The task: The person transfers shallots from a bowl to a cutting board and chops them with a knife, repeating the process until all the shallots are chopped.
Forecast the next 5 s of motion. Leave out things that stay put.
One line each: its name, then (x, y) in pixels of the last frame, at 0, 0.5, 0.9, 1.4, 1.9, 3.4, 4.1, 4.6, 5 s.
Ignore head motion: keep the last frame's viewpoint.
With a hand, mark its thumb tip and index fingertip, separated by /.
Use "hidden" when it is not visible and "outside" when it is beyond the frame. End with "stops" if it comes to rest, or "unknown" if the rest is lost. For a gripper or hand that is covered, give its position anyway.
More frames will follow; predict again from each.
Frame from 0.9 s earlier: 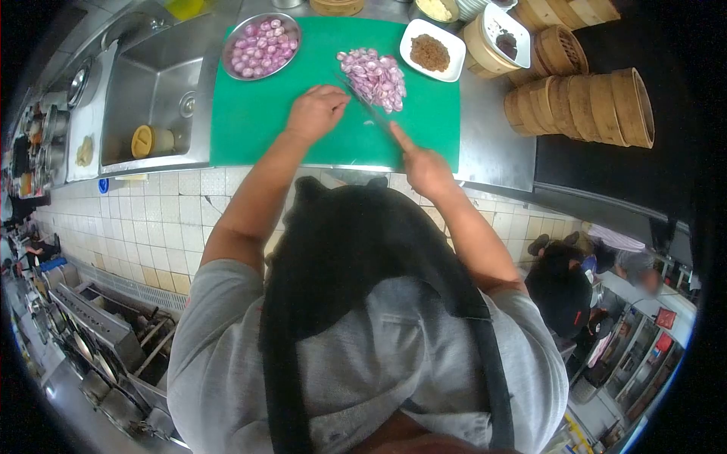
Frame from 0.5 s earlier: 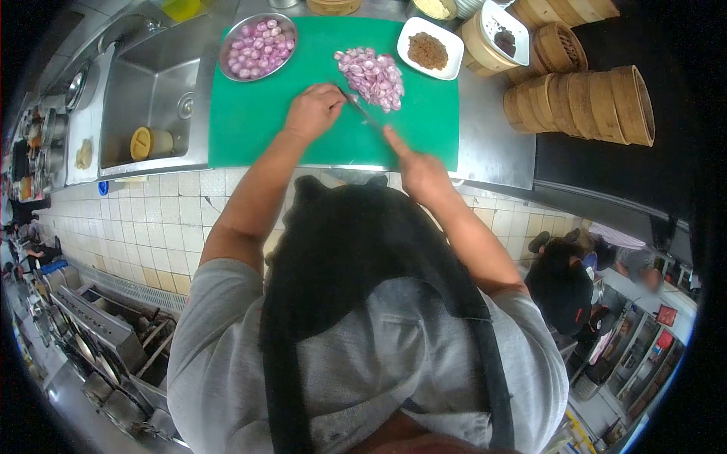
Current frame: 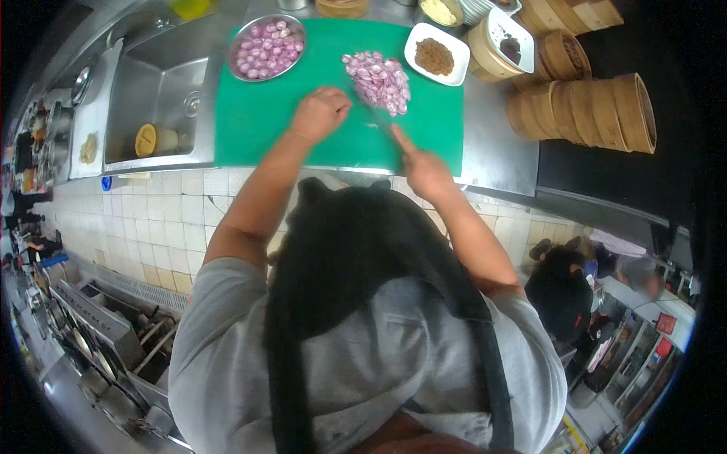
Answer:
peeled purple shallot: hidden hidden (266, 61) (338, 107) (350, 104) stops
left hand: (345, 105)/(346, 104) (256, 72)/(253, 62) (275, 65)/(268, 59) (346, 108)/(345, 102) (350, 108)/(351, 104) (353, 108)/(354, 104) (346, 111)/(348, 108) stops

